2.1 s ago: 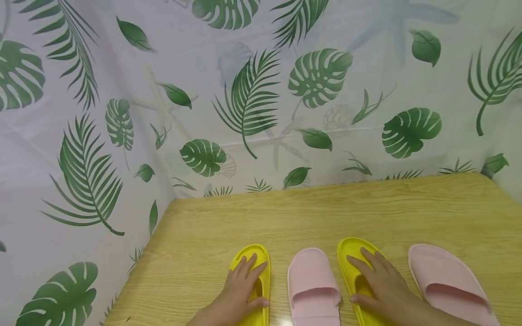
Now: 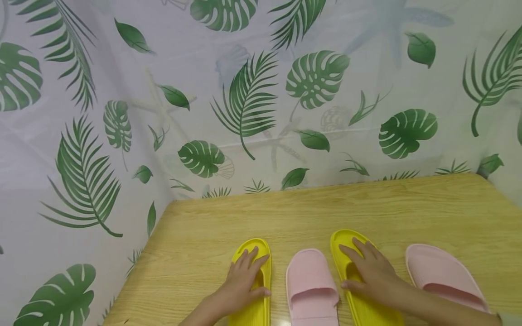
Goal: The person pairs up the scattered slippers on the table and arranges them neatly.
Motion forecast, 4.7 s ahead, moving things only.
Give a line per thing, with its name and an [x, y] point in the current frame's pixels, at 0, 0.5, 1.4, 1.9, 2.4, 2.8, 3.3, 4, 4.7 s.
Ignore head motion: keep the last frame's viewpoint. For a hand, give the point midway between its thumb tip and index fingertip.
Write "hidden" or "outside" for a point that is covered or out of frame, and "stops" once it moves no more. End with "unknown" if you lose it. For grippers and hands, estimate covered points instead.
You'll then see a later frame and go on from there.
yellow slipper: [250, 291] [252, 289] [255, 284] [256, 282] [257, 279] hidden hidden [260, 272] hidden
yellow slipper: [364, 283] [363, 281] [362, 278] [361, 276] [359, 274] [358, 273] [358, 271] stops

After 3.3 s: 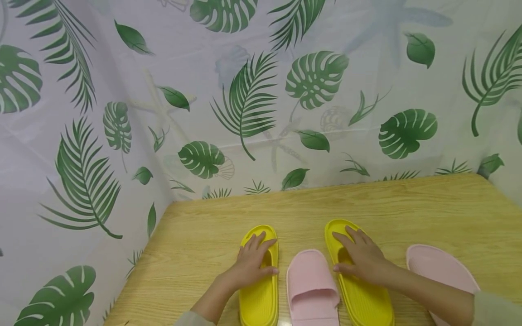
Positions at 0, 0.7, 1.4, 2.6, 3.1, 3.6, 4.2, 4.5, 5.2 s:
right hand: [334, 244] [334, 241] [333, 240] [340, 245] [348, 256] [352, 269] [356, 292] [359, 303] [357, 303]

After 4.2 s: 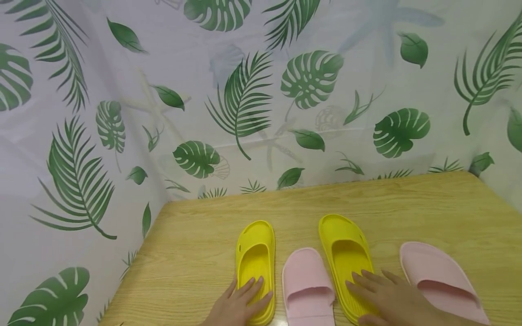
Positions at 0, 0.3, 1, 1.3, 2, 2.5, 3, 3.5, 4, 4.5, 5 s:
yellow slipper: [256, 271] [256, 271] [256, 271] [256, 271] [257, 269] [257, 269] [258, 267] [258, 265] [258, 263] stops
yellow slipper: [350, 266] [350, 266] [350, 266] [350, 266] [349, 265] [347, 263] [347, 261] [346, 259] [345, 257] stops
right hand: [351, 290] [354, 301] [351, 301] [351, 300] [352, 298] [351, 298] [352, 296] [350, 293] stops

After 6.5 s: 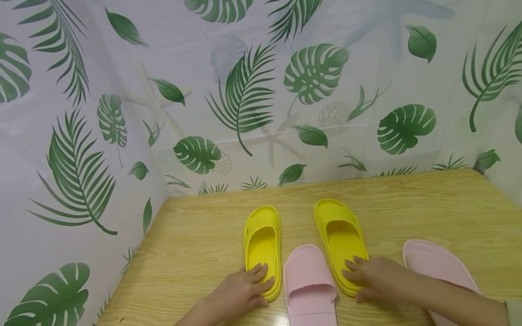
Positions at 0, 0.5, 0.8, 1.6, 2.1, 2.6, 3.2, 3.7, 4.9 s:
yellow slipper: [263, 252] [263, 249] [264, 248] [265, 248] [266, 246] [266, 244] [266, 244] stops
yellow slipper: [342, 245] [341, 243] [341, 241] [338, 241] [338, 240] [338, 239] [337, 237] [337, 236] [335, 233]
left hand: [279, 281] [279, 278] [280, 277] [282, 275] [281, 273] [282, 270] [282, 269] stops
right hand: [349, 280] [348, 276] [348, 274] [346, 272] [344, 270] unknown

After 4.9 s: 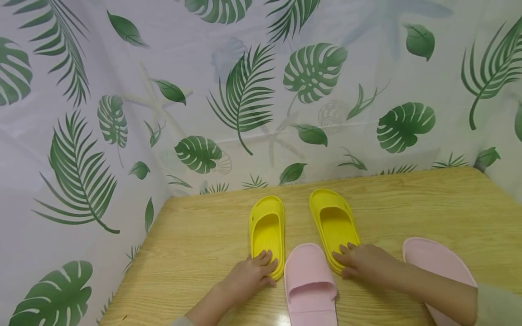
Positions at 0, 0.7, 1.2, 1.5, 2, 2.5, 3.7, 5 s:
yellow slipper: [267, 238] [267, 238] [268, 235] [269, 234] [269, 231] [270, 228] [273, 221] [277, 215]
yellow slipper: [334, 231] [334, 231] [333, 228] [332, 226] [330, 224] [328, 222] [322, 216] [316, 212]
left hand: [284, 264] [282, 264] [282, 261] [283, 259] [284, 256] [285, 252] [289, 245] [293, 238]
right hand: [338, 259] [340, 259] [338, 256] [338, 255] [336, 252] [334, 249] [330, 244] [323, 238]

